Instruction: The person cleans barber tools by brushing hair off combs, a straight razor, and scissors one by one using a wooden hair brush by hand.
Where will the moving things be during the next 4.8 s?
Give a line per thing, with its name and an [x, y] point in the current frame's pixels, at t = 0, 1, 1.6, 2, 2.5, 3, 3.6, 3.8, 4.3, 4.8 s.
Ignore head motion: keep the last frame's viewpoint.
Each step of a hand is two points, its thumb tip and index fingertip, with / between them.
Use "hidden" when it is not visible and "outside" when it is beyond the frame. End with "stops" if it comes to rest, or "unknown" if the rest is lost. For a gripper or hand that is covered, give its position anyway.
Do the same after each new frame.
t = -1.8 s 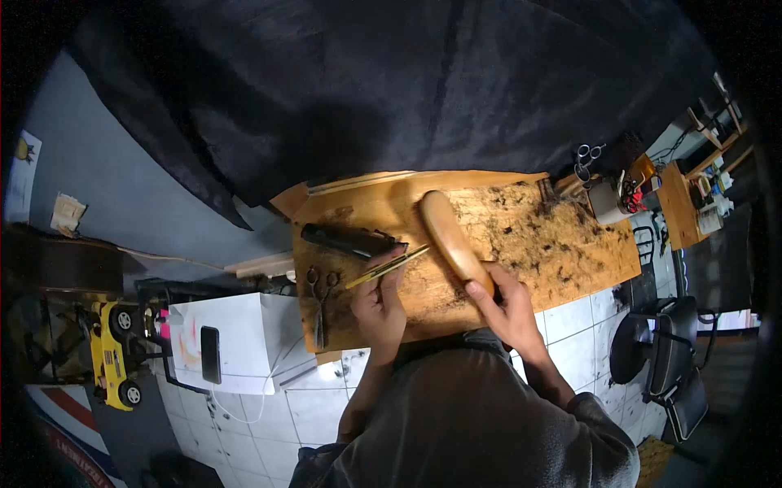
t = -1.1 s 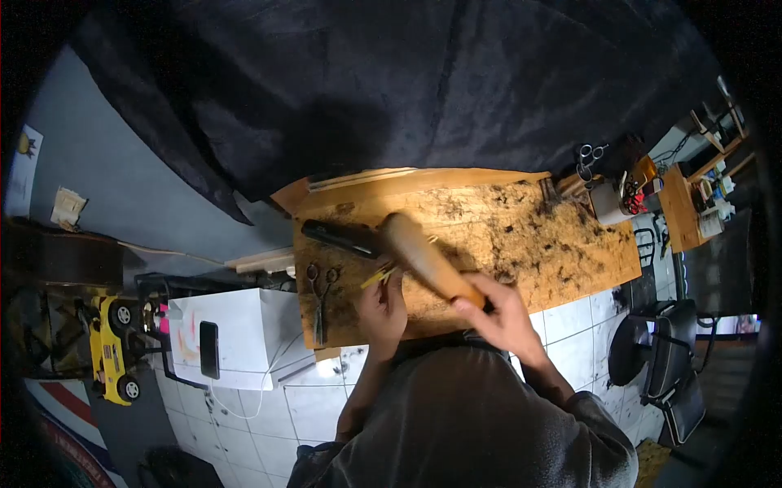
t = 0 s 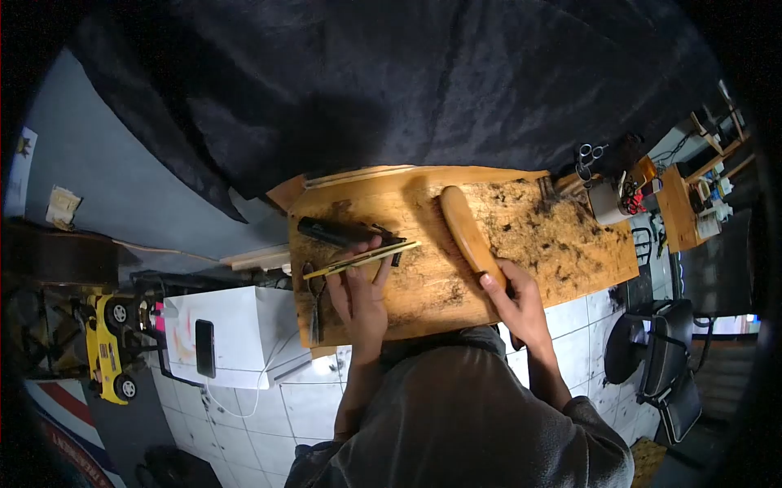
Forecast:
wooden hair brush: [470, 238] [456, 252] [472, 277] [498, 275] [547, 305] [558, 292] [565, 235] [562, 243] [560, 215] [555, 211]
yellow-handled straight razor: [363, 257] [374, 272] [364, 298] [444, 326] [511, 318] [529, 296] [542, 271] [538, 261] [530, 260] [539, 264]
left hand: [358, 271]/[354, 255] [364, 279]/[352, 259] [336, 285]/[337, 255] [443, 301]/[456, 293] [519, 280]/[522, 284] [524, 268]/[533, 266] [540, 242]/[545, 233] [529, 229]/[540, 230] [519, 234]/[529, 227] [534, 229]/[539, 227]
right hand: [481, 281]/[481, 274] [472, 293]/[474, 283] [482, 316]/[488, 298] [509, 312]/[517, 286] [565, 331]/[564, 303] [579, 314]/[574, 297] [585, 266]/[583, 250] [586, 274]/[582, 256] [580, 245]/[578, 232] [574, 247]/[572, 233]

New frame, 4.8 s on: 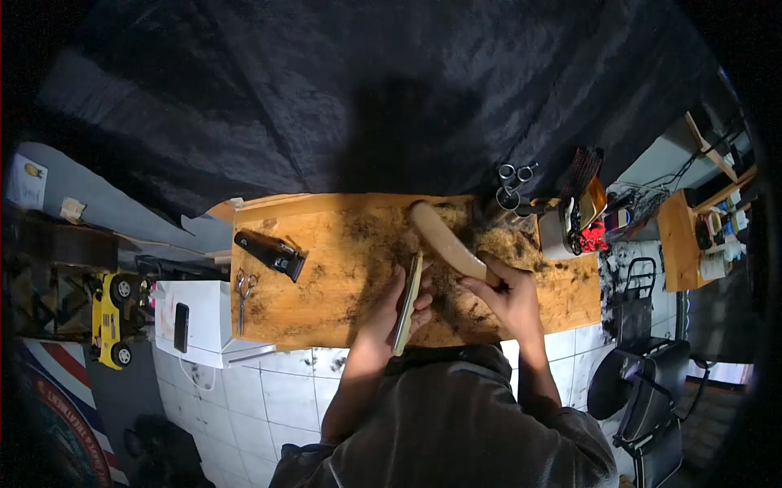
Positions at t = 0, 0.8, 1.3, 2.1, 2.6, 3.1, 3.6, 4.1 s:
wooden hair brush: [451, 245] [464, 231] [450, 258] [481, 226] [444, 273] [451, 263] [445, 280] [439, 286]
yellow-handled straight razor: [408, 304] [403, 303] [405, 287] [418, 333] [405, 314] [400, 315] [393, 314] [390, 329]
left hand: [400, 267]/[425, 262] [395, 270]/[420, 264] [392, 279]/[390, 255] [412, 321]/[426, 320] [396, 310]/[409, 300] [391, 307]/[407, 295] [385, 302]/[396, 295] [395, 302]/[404, 290]
right hand: [464, 290]/[477, 271] [466, 280]/[481, 264] [436, 312]/[450, 283] [469, 272]/[480, 253] [461, 308]/[477, 284] [468, 302]/[479, 283] [468, 310]/[478, 282] [461, 317]/[470, 293]

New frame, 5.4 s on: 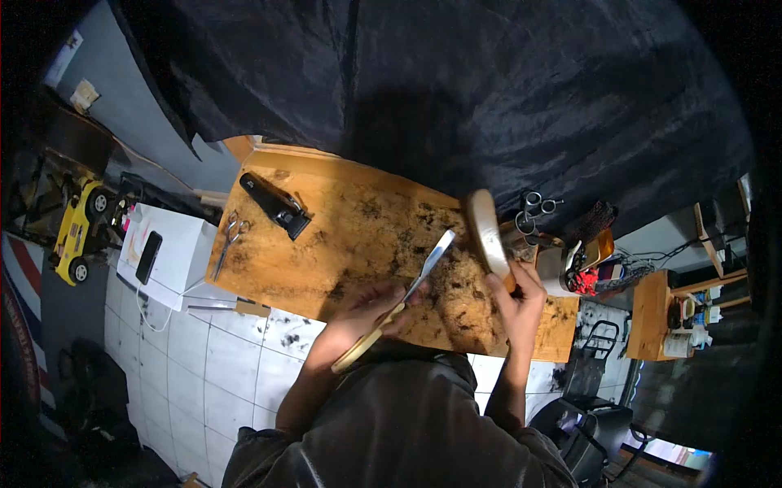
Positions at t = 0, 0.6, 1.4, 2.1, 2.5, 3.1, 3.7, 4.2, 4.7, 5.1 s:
wooden hair brush: [490, 239] [424, 321] [408, 292] [415, 297] [401, 283] [409, 307] [406, 264] [462, 255] [476, 270] [449, 264]
yellow-handled straight razor: [398, 307] [363, 245] [367, 235] [333, 226] [349, 224] [318, 228] [364, 240] [363, 250] [372, 253] [349, 262]
left hand: [397, 292]/[416, 291] [357, 229]/[375, 216] [350, 214]/[366, 204] [321, 213]/[330, 194] [339, 223]/[350, 204] [304, 219]/[311, 200] [349, 242]/[344, 228] [344, 250]/[351, 239] [348, 248]/[358, 238] [328, 254]/[339, 248]
right hand: [485, 281]/[501, 264] [444, 344]/[451, 313] [435, 331]/[434, 293] [441, 331]/[437, 298] [424, 326]/[424, 288] [437, 337]/[431, 310] [419, 314]/[428, 276] [452, 302]/[471, 270] [452, 315]/[487, 289] [418, 306]/[455, 283]

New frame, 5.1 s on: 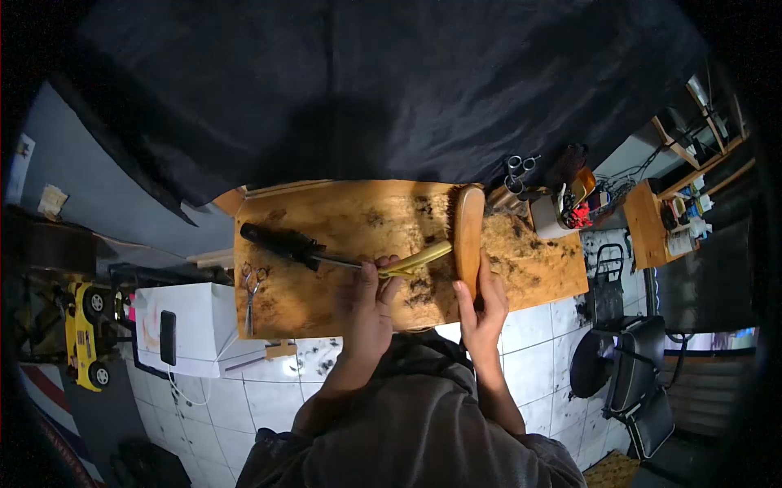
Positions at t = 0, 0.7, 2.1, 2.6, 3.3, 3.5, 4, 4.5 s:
wooden hair brush: [468, 242] [474, 266] [455, 314] [556, 279] [554, 259] [549, 250] stops
yellow-handled straight razor: [385, 270] [370, 295] [401, 330] [481, 296] [539, 216] [549, 209] [550, 183] [543, 186]
left hand: [364, 269]/[371, 261] [342, 289]/[351, 278] [394, 335]/[412, 319] [473, 294]/[483, 290] [538, 240]/[539, 222] [559, 228]/[553, 205] [553, 184]/[550, 170] [549, 193]/[549, 182]
right hand: [454, 286]/[478, 255] [445, 302]/[451, 291] [445, 346]/[466, 329] [545, 304]/[559, 298] [555, 282]/[562, 269] [556, 277]/[560, 262] stops

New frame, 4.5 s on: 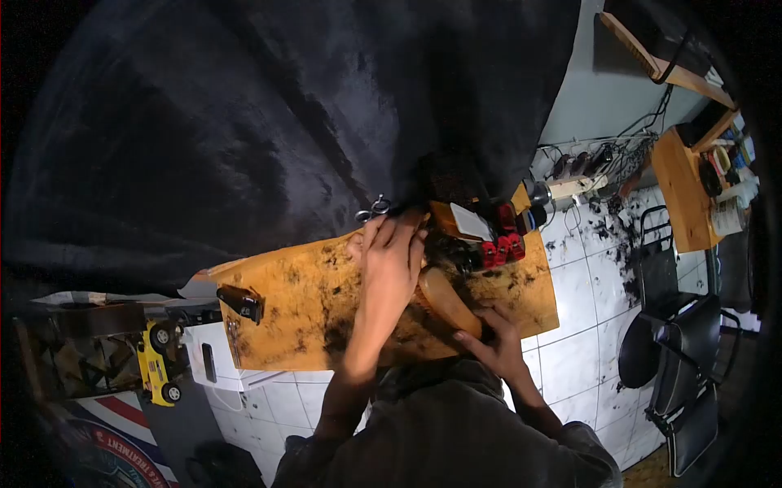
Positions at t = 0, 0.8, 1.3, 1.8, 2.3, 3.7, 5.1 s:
wooden hair brush: [448, 303] [440, 310] [427, 308] [314, 334] [235, 347] [234, 325] [409, 368]
yellow-handled straight razor: [409, 229] [418, 226] [423, 221] [429, 217] stops
silver barber scissors: [235, 338] [235, 338] [235, 338] [235, 338] hidden [238, 336] [352, 329]
left hand: [418, 238]/[414, 222] [420, 237]/[403, 215] [384, 282]/[375, 253] [293, 341]/[280, 329] [240, 354]/[231, 348] [236, 353]/[229, 340] [328, 340]/[329, 318]
right hand: [458, 336]/[472, 312] [451, 347]/[465, 322] [434, 342]/[447, 320] [323, 362]/[330, 346] [242, 363]/[245, 350] [236, 347]/[245, 340] [370, 358]/[377, 355]

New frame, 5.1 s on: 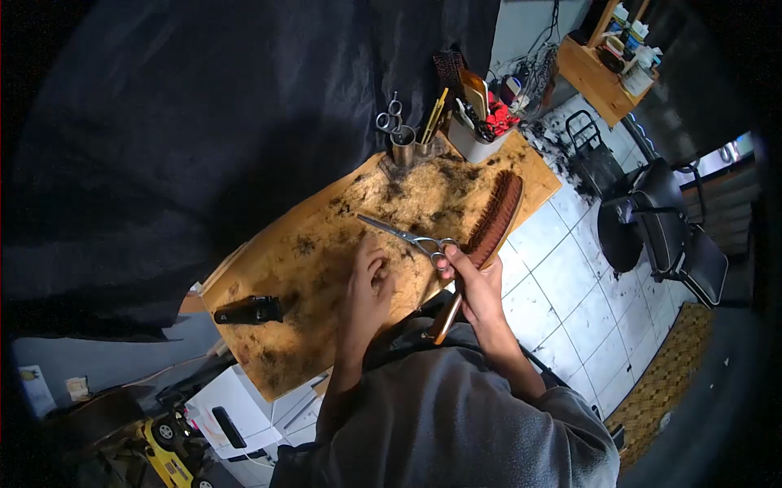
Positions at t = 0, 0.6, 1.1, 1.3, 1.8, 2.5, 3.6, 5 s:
wooden hair brush: [491, 232] [466, 250] [485, 196] [454, 279] [439, 288] [450, 207] [444, 178] [421, 267]
silver barber scissors: [411, 238] [418, 212] [444, 261] [433, 245] [419, 241] [423, 258] [418, 258] [398, 237]
left hand: [390, 265]/[379, 243] [416, 233]/[427, 225] [437, 265]/[455, 253] [428, 244]/[430, 234] [411, 246]/[424, 235] [409, 248]/[427, 243] [408, 263]/[422, 250] [402, 252]/[395, 227]
right hand: [450, 247]/[452, 244] [485, 275]/[486, 261] [497, 232]/[501, 209] [493, 295]/[478, 264] [481, 292]/[466, 267] [472, 235]/[473, 206] [466, 208]/[473, 181] [457, 277]/[447, 246]

